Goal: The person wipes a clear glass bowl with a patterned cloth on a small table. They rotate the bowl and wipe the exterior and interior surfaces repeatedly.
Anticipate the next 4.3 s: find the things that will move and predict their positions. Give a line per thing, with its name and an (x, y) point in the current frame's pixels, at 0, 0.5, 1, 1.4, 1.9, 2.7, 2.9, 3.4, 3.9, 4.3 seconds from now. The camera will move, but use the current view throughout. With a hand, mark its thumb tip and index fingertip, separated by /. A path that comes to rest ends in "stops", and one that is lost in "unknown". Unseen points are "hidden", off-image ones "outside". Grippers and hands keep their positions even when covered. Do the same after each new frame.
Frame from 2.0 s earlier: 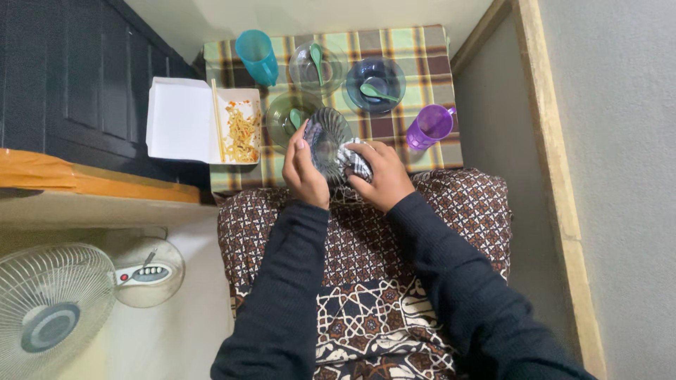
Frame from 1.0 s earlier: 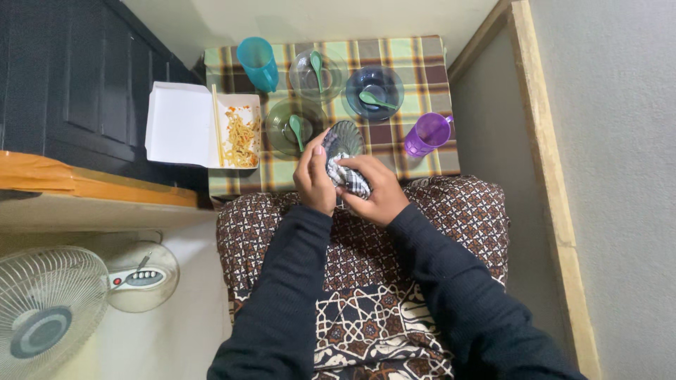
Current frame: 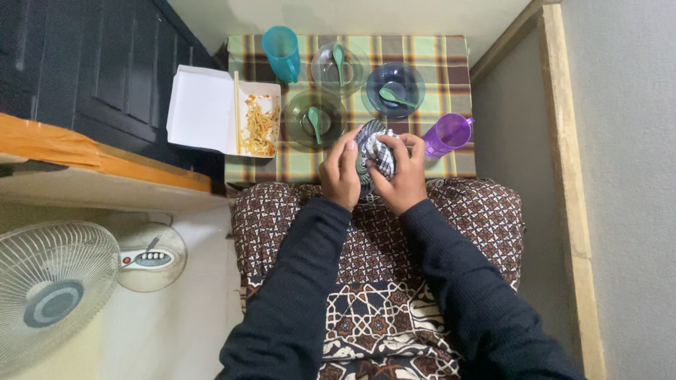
right hand: (369, 166)/(380, 138) (365, 174)/(371, 150) (364, 182)/(368, 151) (365, 182)/(369, 152) (374, 172)/(374, 139) (374, 168)/(377, 135) (370, 174)/(372, 139) (368, 178)/(369, 144) (373, 168)/(375, 136) (374, 168)/(376, 138)

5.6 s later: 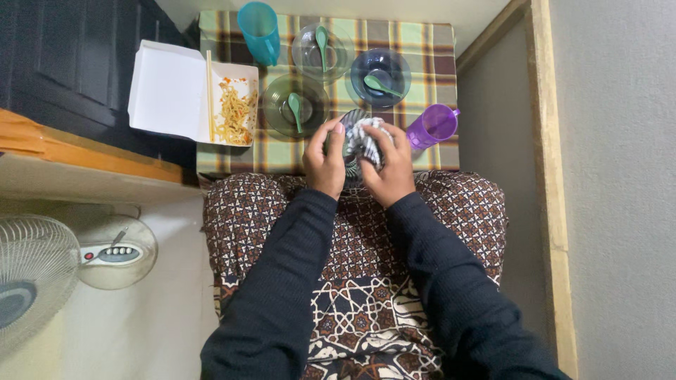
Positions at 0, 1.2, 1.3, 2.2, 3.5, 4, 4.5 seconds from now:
black and white checked cloth: (369, 140) (360, 148) (360, 148) (371, 140) (351, 155) (356, 144) (367, 139)
left hand: (338, 127)/(344, 120) (334, 132)/(346, 124) (329, 131)/(344, 124) (334, 136)/(347, 128) (328, 136)/(341, 127) (323, 137)/(340, 128) (330, 133)/(343, 123)
right hand: (365, 161)/(366, 129) (359, 168)/(361, 132) (358, 170)/(360, 135) (363, 158)/(371, 125) (351, 175)/(350, 139) (347, 164)/(347, 136) (354, 152)/(363, 125)

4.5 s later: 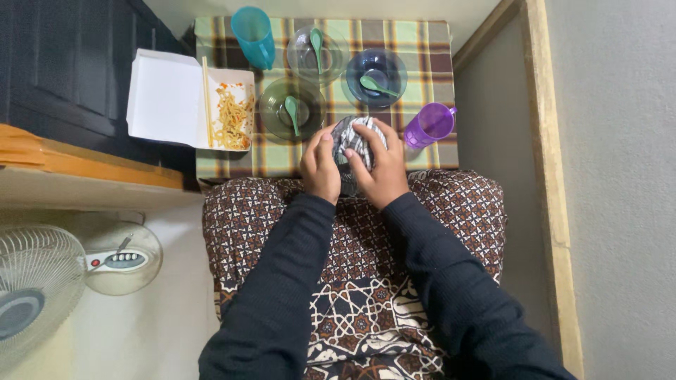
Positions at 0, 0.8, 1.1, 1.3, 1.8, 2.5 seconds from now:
black and white checked cloth: (360, 141) (350, 151) (352, 147) (355, 143) (357, 145) (366, 141)

